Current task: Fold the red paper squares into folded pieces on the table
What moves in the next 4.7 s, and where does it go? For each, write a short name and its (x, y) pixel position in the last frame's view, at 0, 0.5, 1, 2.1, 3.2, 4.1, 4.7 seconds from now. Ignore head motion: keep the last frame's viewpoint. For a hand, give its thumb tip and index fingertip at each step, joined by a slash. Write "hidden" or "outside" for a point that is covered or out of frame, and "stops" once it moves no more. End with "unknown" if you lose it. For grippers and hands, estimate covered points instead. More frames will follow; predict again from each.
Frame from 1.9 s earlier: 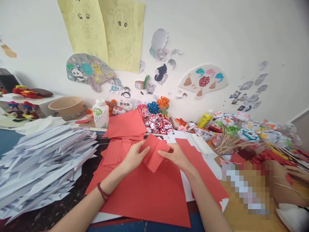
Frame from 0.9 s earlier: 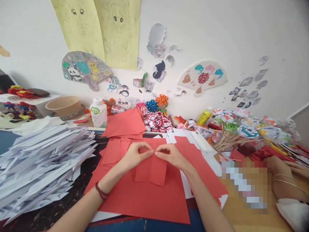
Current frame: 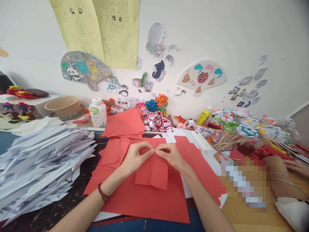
small red paper square: (153, 168) (151, 159) (151, 155) (154, 142) (148, 138) (114, 144) hidden
left hand: (154, 150)/(154, 153) (153, 147)/(148, 153) (148, 143)/(133, 149) (148, 146)/(139, 152) (144, 139)/(143, 145) (118, 138)/(113, 141) (145, 150)/(142, 149)
right hand: (155, 151)/(154, 155) (159, 145)/(158, 147) (158, 147)/(155, 147) (159, 145)/(162, 151) (163, 141)/(166, 149) (161, 146)/(161, 144) (159, 153)/(162, 151)

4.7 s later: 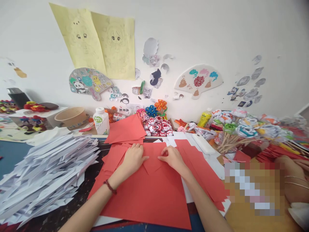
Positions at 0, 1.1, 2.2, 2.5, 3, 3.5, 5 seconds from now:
small red paper square: (154, 159) (154, 146) (149, 148) (144, 154) (145, 155) (145, 155) (139, 164)
left hand: (146, 155)/(143, 153) (144, 152)/(153, 139) (155, 153)/(155, 144) (150, 148)/(151, 149) (151, 148)/(151, 148) (151, 148)/(151, 149) (151, 152)/(153, 153)
right hand: (160, 157)/(163, 155) (160, 145)/(162, 151) (158, 148)/(157, 155) (154, 153)/(152, 159) (156, 150)/(155, 151) (156, 149)/(155, 152) (157, 152)/(155, 153)

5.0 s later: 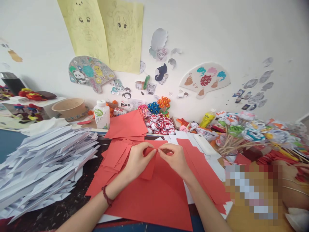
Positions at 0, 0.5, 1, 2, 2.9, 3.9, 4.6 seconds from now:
small red paper square: (149, 165) (150, 165) (149, 162) (153, 160) (155, 159) (162, 150) (158, 156)
left hand: (154, 150)/(156, 151) (154, 150)/(156, 152) (153, 147)/(152, 147) (152, 143)/(150, 152) (155, 147)/(148, 157) (159, 152)/(156, 158) (150, 152)/(150, 157)
right hand: (160, 150)/(157, 152) (161, 150)/(158, 152) (167, 146)/(166, 147) (159, 149)/(158, 152) (162, 147)/(161, 150) (170, 140)/(169, 142) (162, 147)/(162, 148)

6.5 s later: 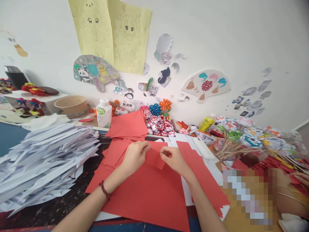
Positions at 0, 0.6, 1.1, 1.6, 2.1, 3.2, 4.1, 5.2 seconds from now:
small red paper square: (155, 158) (155, 145) (161, 145) (161, 144) (159, 144) (157, 146) (155, 154) (155, 168)
left hand: (147, 147)/(148, 152) (148, 139)/(148, 142) (157, 150)/(157, 141) (159, 155)/(159, 143) (159, 155)/(158, 143) (160, 159)/(157, 151) (153, 146)/(150, 149) (155, 152)/(156, 155)
right hand: (163, 155)/(162, 158) (162, 150)/(160, 143) (161, 148)/(162, 140) (161, 150)/(160, 140) (160, 150)/(159, 139) (158, 153)/(159, 146) (160, 151)/(156, 149) (160, 153)/(157, 156)

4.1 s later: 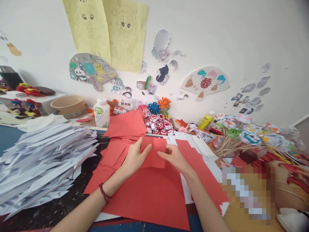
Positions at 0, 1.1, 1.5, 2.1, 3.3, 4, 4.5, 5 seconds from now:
small red paper square: (154, 153) (153, 167) (154, 169) (154, 162) (153, 148) (157, 141) (146, 137) (154, 145)
left hand: (151, 145)/(148, 148) (154, 152)/(155, 154) (154, 152)/(155, 157) (152, 146)/(147, 152) (150, 144)/(144, 151) (148, 143)/(147, 148) (144, 138)/(142, 144) (151, 146)/(148, 144)
right hand: (158, 150)/(155, 148) (158, 152)/(156, 155) (157, 153)/(156, 156) (160, 149)/(159, 150) (160, 149)/(159, 150) (164, 145)/(167, 153) (169, 141)/(172, 149) (159, 148)/(158, 158)

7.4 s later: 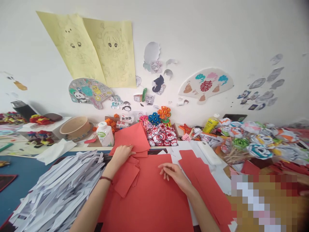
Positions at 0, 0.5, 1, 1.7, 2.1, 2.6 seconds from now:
large red paper square: (131, 139) (137, 141) (160, 220) (165, 204) (164, 202) (161, 203)
left hand: (135, 152)/(132, 149) (134, 158)/(141, 151) outside (149, 209)/(155, 192) (162, 226)/(169, 209) (163, 231)/(170, 214)
right hand: (164, 167)/(159, 168) (169, 163)/(168, 153) outside (188, 202)/(186, 205) (184, 200)/(188, 184) (181, 213)/(178, 192)

